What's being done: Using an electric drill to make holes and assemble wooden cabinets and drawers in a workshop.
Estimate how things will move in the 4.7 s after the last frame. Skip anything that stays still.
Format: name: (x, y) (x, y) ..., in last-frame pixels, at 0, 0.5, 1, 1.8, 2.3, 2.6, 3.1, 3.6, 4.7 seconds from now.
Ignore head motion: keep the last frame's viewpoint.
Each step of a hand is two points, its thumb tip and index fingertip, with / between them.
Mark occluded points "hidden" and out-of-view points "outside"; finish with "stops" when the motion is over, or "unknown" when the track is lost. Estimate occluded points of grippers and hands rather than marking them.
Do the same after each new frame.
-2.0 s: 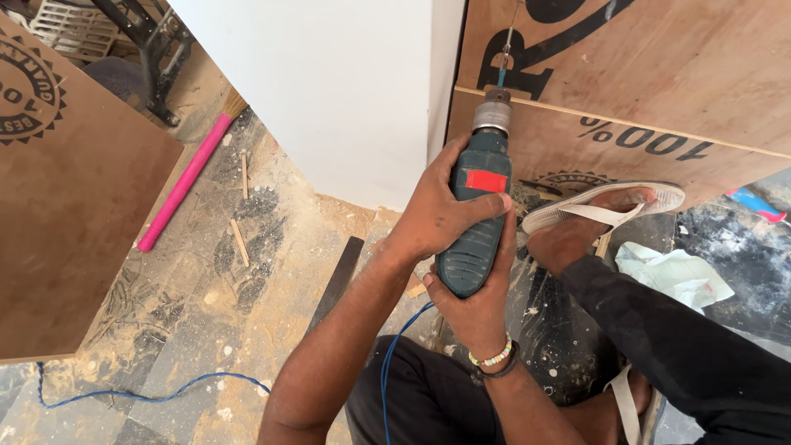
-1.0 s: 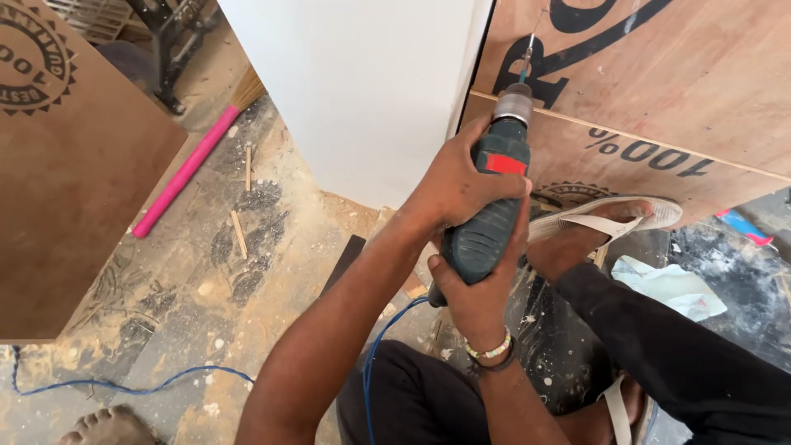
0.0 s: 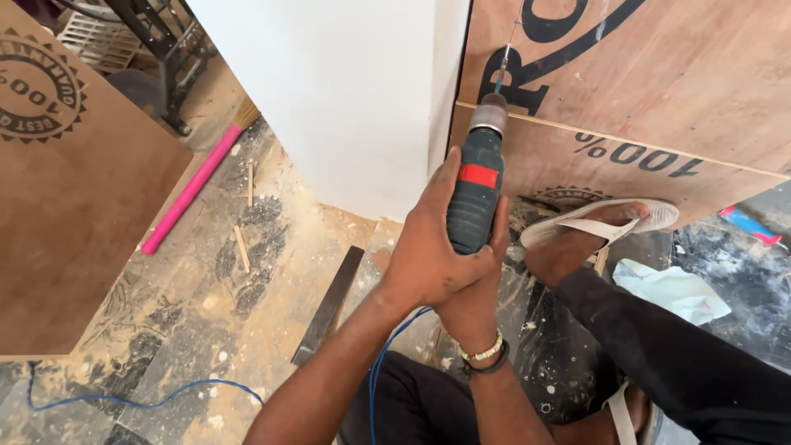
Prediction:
dark green electric drill: (477, 180) (480, 182) (493, 174) (485, 163) (489, 160) (484, 163) (483, 165) (514, 217) (434, 384)
plywood drawer with 'Ro' print: (630, 72) (630, 72) (630, 72) (630, 72) (630, 72) (630, 72) (630, 72) (631, 153) (696, 103)
left hand: (489, 247)/(447, 146) (491, 242)/(451, 143) (508, 233)/(461, 134) (504, 217)/(454, 125) (496, 212)/(462, 133) (499, 206)/(465, 133) (485, 201)/(480, 145) (503, 234)/(543, 238) (450, 410)/(440, 372)
right hand: (412, 260)/(509, 201) (421, 260)/(514, 192) (435, 250)/(526, 184) (440, 246)/(529, 165) (449, 246)/(535, 156) (461, 254)/(535, 152) (467, 263)/(524, 146) (510, 281)/(540, 229) (721, 121)/outside

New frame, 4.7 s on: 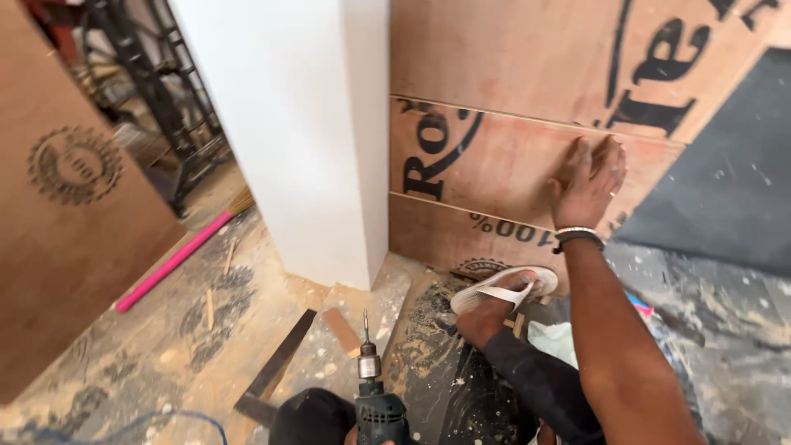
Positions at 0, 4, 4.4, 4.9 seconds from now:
dark green electric drill: (378, 408) (448, 390) (440, 391) (483, 371)
plywood drawer with 'Ro' print: (525, 167) (504, 205) stops
left hand: (390, 428)/(385, 401) (447, 393)/(435, 382) (445, 384)/(425, 395) (490, 348)/(475, 361)
right hand: (550, 181)/(582, 137) (561, 415)/(566, 412) (563, 393)/(566, 381) (586, 358)/(584, 357)

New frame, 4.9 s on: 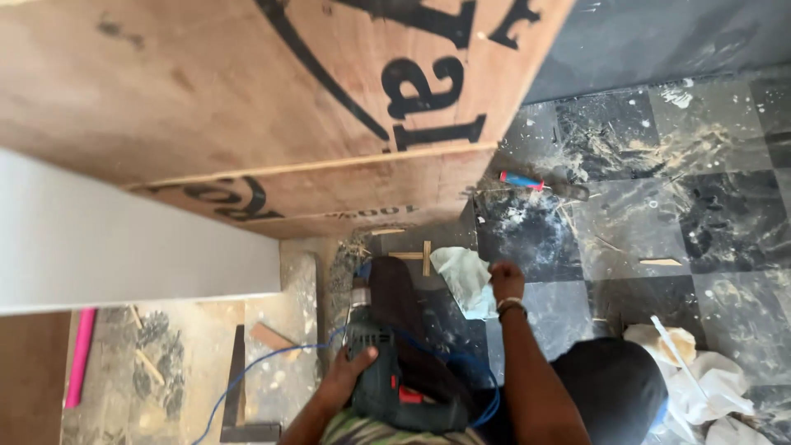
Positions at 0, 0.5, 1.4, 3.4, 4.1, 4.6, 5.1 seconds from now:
dark green electric drill: (376, 365) (432, 380) (446, 398) (510, 379) (512, 358) (513, 343) (511, 348)
metal screw: hidden (534, 244) (500, 260) (450, 193) (491, 149) (486, 137) (486, 140)
left hand: (373, 349)/(373, 346) (446, 412)/(411, 345) (463, 444)/(434, 373) (447, 188)/(457, 203) (483, 149)/(512, 151) (478, 131)/(501, 137) (477, 136)/(498, 142)
right hand: (494, 267)/(493, 265) (533, 252)/(519, 246) (506, 271)/(489, 271) (532, 414)/(476, 370) unknown

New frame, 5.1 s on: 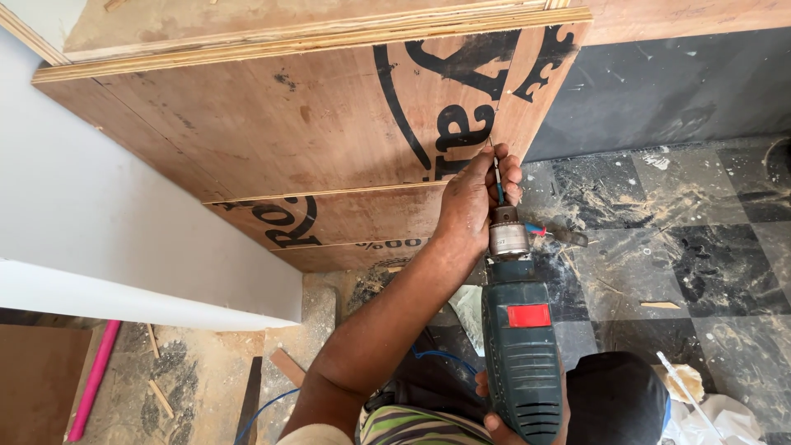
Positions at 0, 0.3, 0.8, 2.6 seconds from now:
left hand: (486, 148)/(504, 152) (487, 152)/(505, 156) (489, 154)/(507, 159) (483, 187)/(476, 154)
right hand: (481, 403)/(527, 343) (483, 404)/(527, 345) (483, 406)/(534, 346) (470, 399)/(532, 324)

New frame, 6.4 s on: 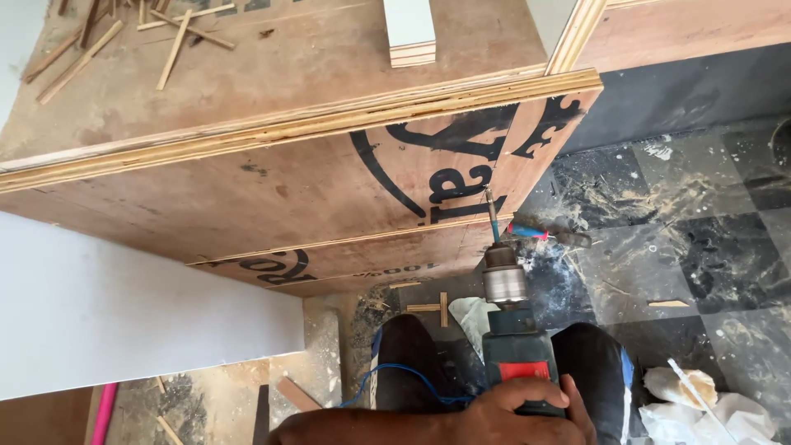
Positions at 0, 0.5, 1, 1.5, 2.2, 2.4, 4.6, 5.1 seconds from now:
dark green electric drill: (518, 352) (516, 362) (504, 348) (499, 368) (527, 391) (551, 423) hidden hidden
plywood drawer with 'yal' print: (328, 188) (328, 188) (328, 188) (328, 188) (306, 200) (325, 186) (327, 146) (327, 146)
metal screw: (487, 194) (499, 207) (483, 198) (469, 220) (490, 222) (501, 240) hidden hidden
left hand: (597, 404)/(577, 413) (602, 412)/(575, 414) outside outside (436, 338)/(404, 303) (378, 243)/(320, 220) unknown

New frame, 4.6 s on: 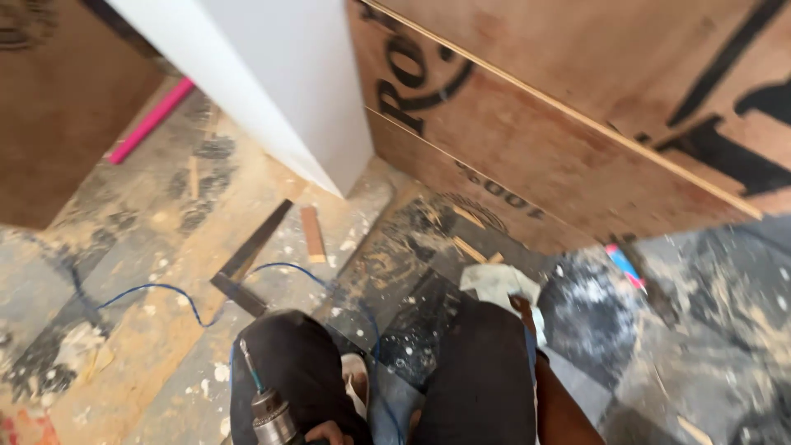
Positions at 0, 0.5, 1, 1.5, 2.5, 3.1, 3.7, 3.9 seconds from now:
dark green electric drill: hidden hidden (293, 399) (372, 340) (365, 343) (337, 373) (337, 390) (348, 389)
metal screw: hidden hidden hidden (372, 273) (384, 248) (370, 263) (391, 287) (393, 304)
right hand: (510, 279)/(509, 271) (520, 308)/(521, 291) (594, 326)/(597, 322) (377, 268)/(373, 270) (401, 235)/(390, 235) (380, 257)/(367, 256) (392, 290)/(377, 291) (404, 295)/(388, 291)

